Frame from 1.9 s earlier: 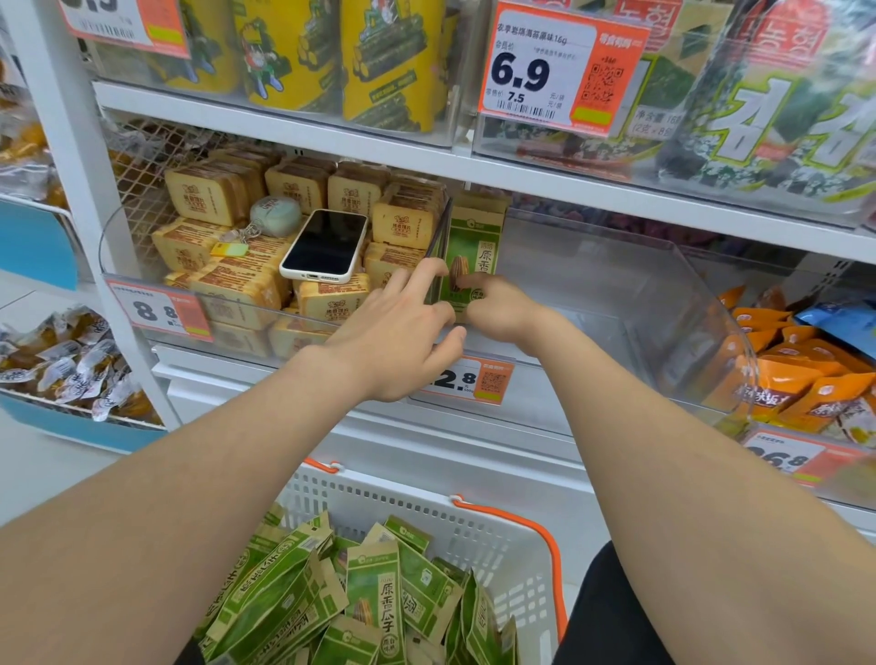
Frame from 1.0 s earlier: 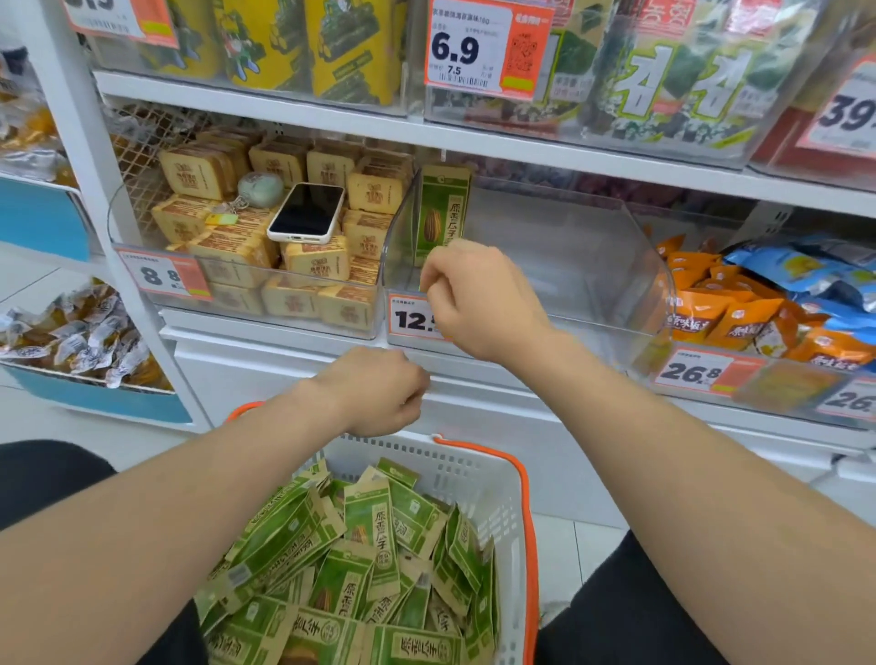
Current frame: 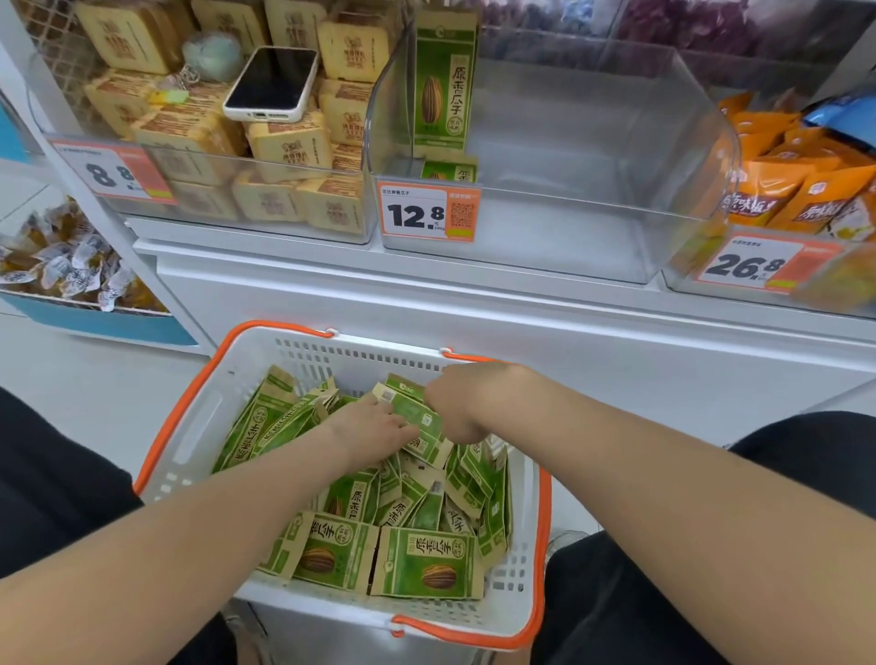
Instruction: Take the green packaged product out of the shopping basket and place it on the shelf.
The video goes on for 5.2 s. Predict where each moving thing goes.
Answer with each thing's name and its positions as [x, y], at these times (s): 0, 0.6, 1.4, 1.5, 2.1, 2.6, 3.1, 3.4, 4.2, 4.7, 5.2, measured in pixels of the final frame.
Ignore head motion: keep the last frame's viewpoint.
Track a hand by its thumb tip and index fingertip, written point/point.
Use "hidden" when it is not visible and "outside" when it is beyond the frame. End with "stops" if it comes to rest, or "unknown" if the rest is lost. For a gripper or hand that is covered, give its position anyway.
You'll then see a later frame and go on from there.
green sunflower seed packet: hidden [420, 387] [423, 255] [432, 193] [488, 118] [453, 165] [438, 162] [448, 129] [446, 125] [446, 108] [449, 116]
left hand: [371, 447]/[412, 426] [420, 383]/[415, 380] [380, 182]/[381, 218] [383, 165]/[383, 181] [383, 71]/[388, 62] [393, 149]/[401, 147] [391, 149]/[393, 151] stops
right hand: [457, 411]/[449, 414] [420, 369]/[445, 366] [506, 187]/[485, 233] [524, 181]/[490, 204] [509, 67]/[516, 118] [457, 162]/[470, 164] [409, 192]/[424, 180] [428, 156]/[455, 127] [431, 125]/[463, 80] [424, 117]/[486, 59] [428, 121]/[485, 96]

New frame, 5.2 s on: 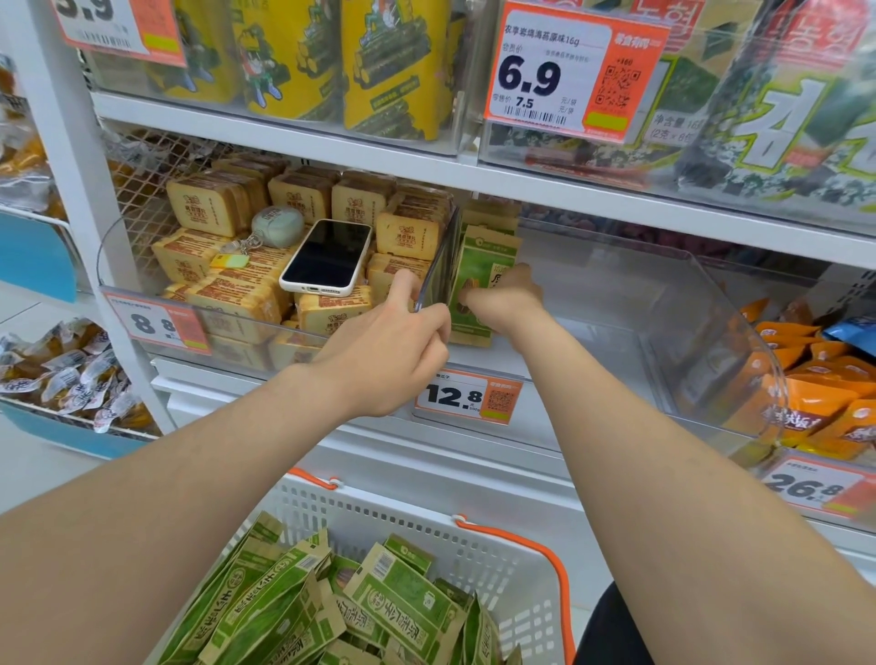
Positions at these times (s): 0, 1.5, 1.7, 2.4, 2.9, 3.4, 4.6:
green sunflower seed packet: [480, 281] [480, 284] [475, 291] [480, 281] [474, 284] [518, 288] [533, 322]
left hand: [437, 333]/[439, 337] [438, 333]/[438, 339] [437, 335]/[437, 339] [437, 332]/[438, 338] [433, 331]/[429, 325] [481, 309]/[473, 274] [477, 323]/[478, 292]
right hand: [465, 292]/[516, 272] [455, 282]/[477, 297] [449, 287]/[475, 291] [462, 298]/[517, 264] [454, 299]/[534, 266] [522, 302]/[512, 285] [489, 285]/[512, 310]

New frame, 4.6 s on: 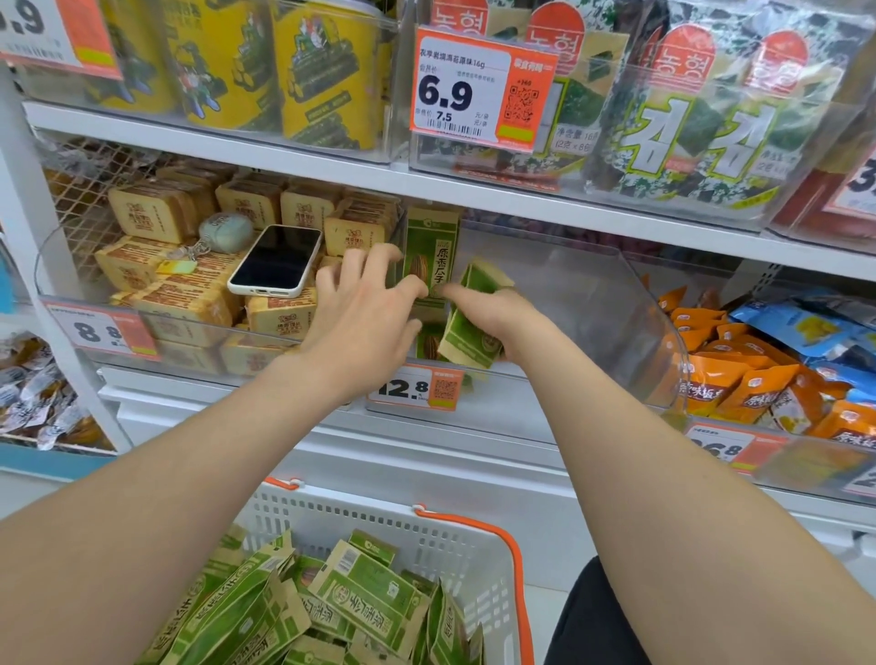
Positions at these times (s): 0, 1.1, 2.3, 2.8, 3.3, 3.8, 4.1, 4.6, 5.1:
green sunflower seed packet: [475, 315] [446, 284] [434, 270] [431, 273] [430, 273] [425, 299] [427, 273] stops
left hand: [420, 318]/[420, 289] [388, 321]/[396, 295] [386, 322]/[393, 306] [391, 320]/[394, 315] [393, 322]/[395, 318] [387, 336]/[389, 325] [402, 418]/[390, 421] [378, 604]/[369, 603] outside/[335, 648]
right hand: [432, 283]/[457, 305] [410, 261]/[452, 268] [416, 277]/[440, 279] [413, 295]/[428, 294] [416, 296]/[426, 298] [434, 297]/[439, 318] [459, 310]/[465, 349] [427, 509]/[436, 515] [440, 628]/[433, 645]

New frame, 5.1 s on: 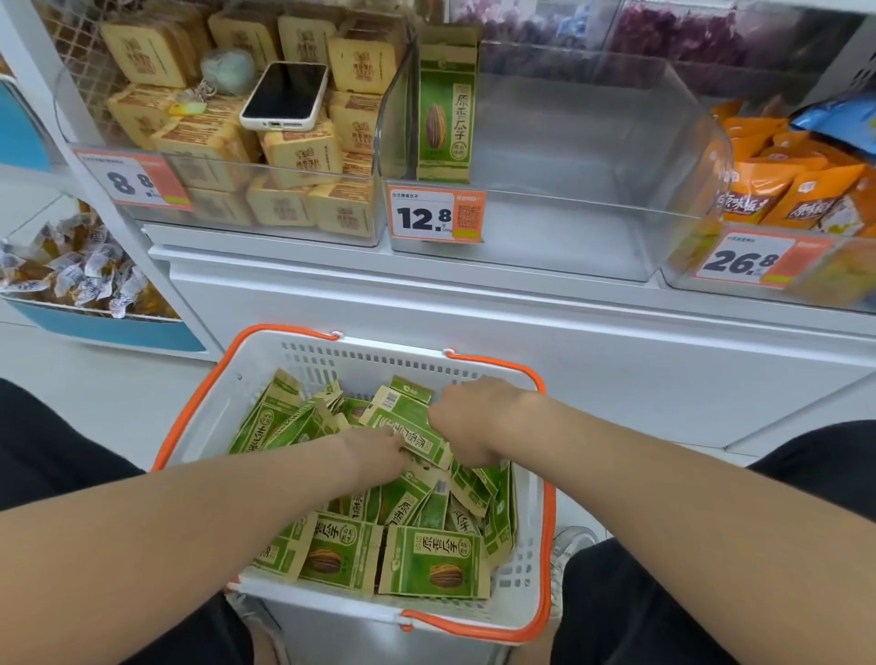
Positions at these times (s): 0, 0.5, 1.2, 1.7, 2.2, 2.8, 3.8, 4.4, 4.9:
green sunflower seed packet: [350, 502] [423, 404] [452, 192] [492, 141] [451, 171] [439, 162] [439, 123] [441, 108] [442, 113]
left hand: [360, 468]/[386, 457] [416, 362]/[404, 364] [426, 118]/[434, 180] [410, 107]/[413, 108] [393, 155]/[410, 120] [394, 154]/[411, 125] [395, 155]/[412, 131] [394, 158]/[412, 136] [395, 156]/[412, 141]
right hand: [472, 426]/[466, 434] [429, 378]/[434, 346] [482, 141]/[481, 174] [497, 103]/[525, 129] [438, 167]/[462, 172] [439, 195]/[441, 187] [417, 154]/[449, 121] [424, 118]/[501, 80] [423, 149]/[456, 132]

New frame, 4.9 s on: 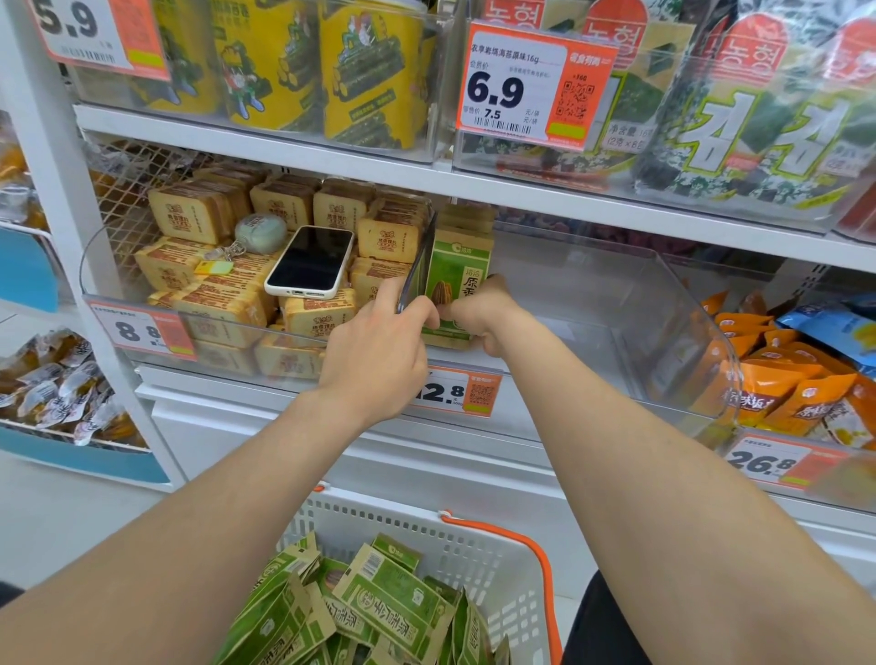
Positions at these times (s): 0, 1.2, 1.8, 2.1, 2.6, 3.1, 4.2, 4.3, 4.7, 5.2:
green sunflower seed packet: hidden hidden hidden hidden hidden [431, 549] [514, 279] [496, 281] [459, 297] [452, 292]
left hand: [412, 331]/[430, 316] [413, 325]/[426, 311] [432, 503]/[410, 519] [401, 655]/[391, 650] [378, 662]/[376, 659] [427, 547]/[420, 542] [419, 380]/[430, 334] [422, 387]/[427, 362] stops
right hand: [436, 311]/[467, 296] [441, 292]/[462, 300] [458, 423]/[451, 400] [500, 627]/[501, 633] [480, 664]/outside [474, 503]/[476, 529] [548, 270]/[545, 289] [518, 273]/[524, 282] [487, 297]/[490, 301] [463, 295]/[485, 306]

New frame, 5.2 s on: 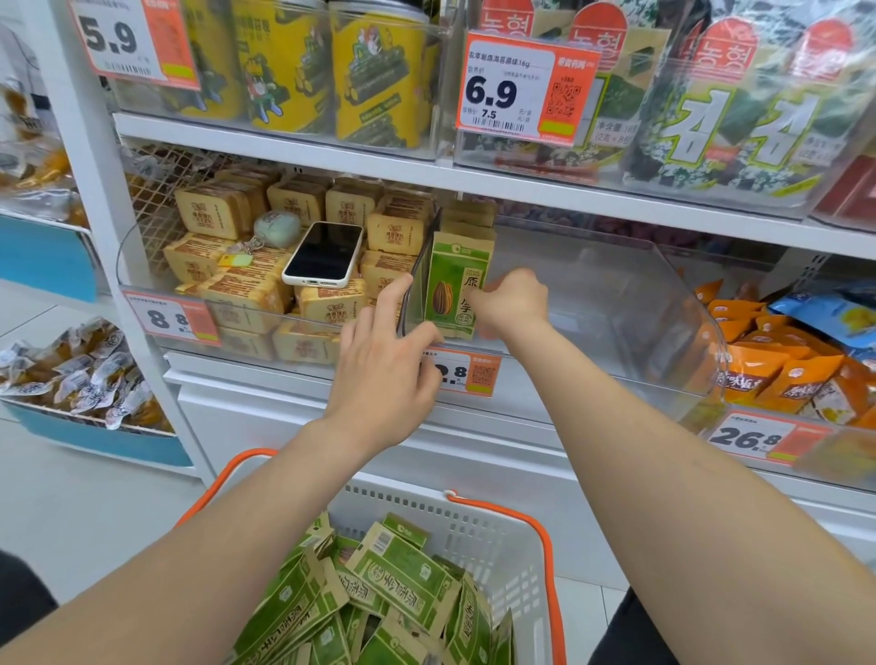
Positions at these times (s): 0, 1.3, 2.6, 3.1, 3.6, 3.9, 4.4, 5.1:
green sunflower seed packet: outside outside outside outside outside [453, 561] [461, 428] [513, 279]
left hand: [423, 365]/[432, 348] [425, 367]/[435, 334] [410, 460]/[410, 451] outside [434, 649]/outside [437, 476]/[430, 495] [401, 343]/[416, 405] [450, 335]/[427, 326]
right hand: [467, 285]/[488, 296] [470, 271]/[487, 302] [435, 333]/[433, 340] [474, 598]/[455, 591] [486, 616]/[475, 614] [441, 532]/[454, 508] [468, 365]/[483, 379] [513, 276]/[547, 277]

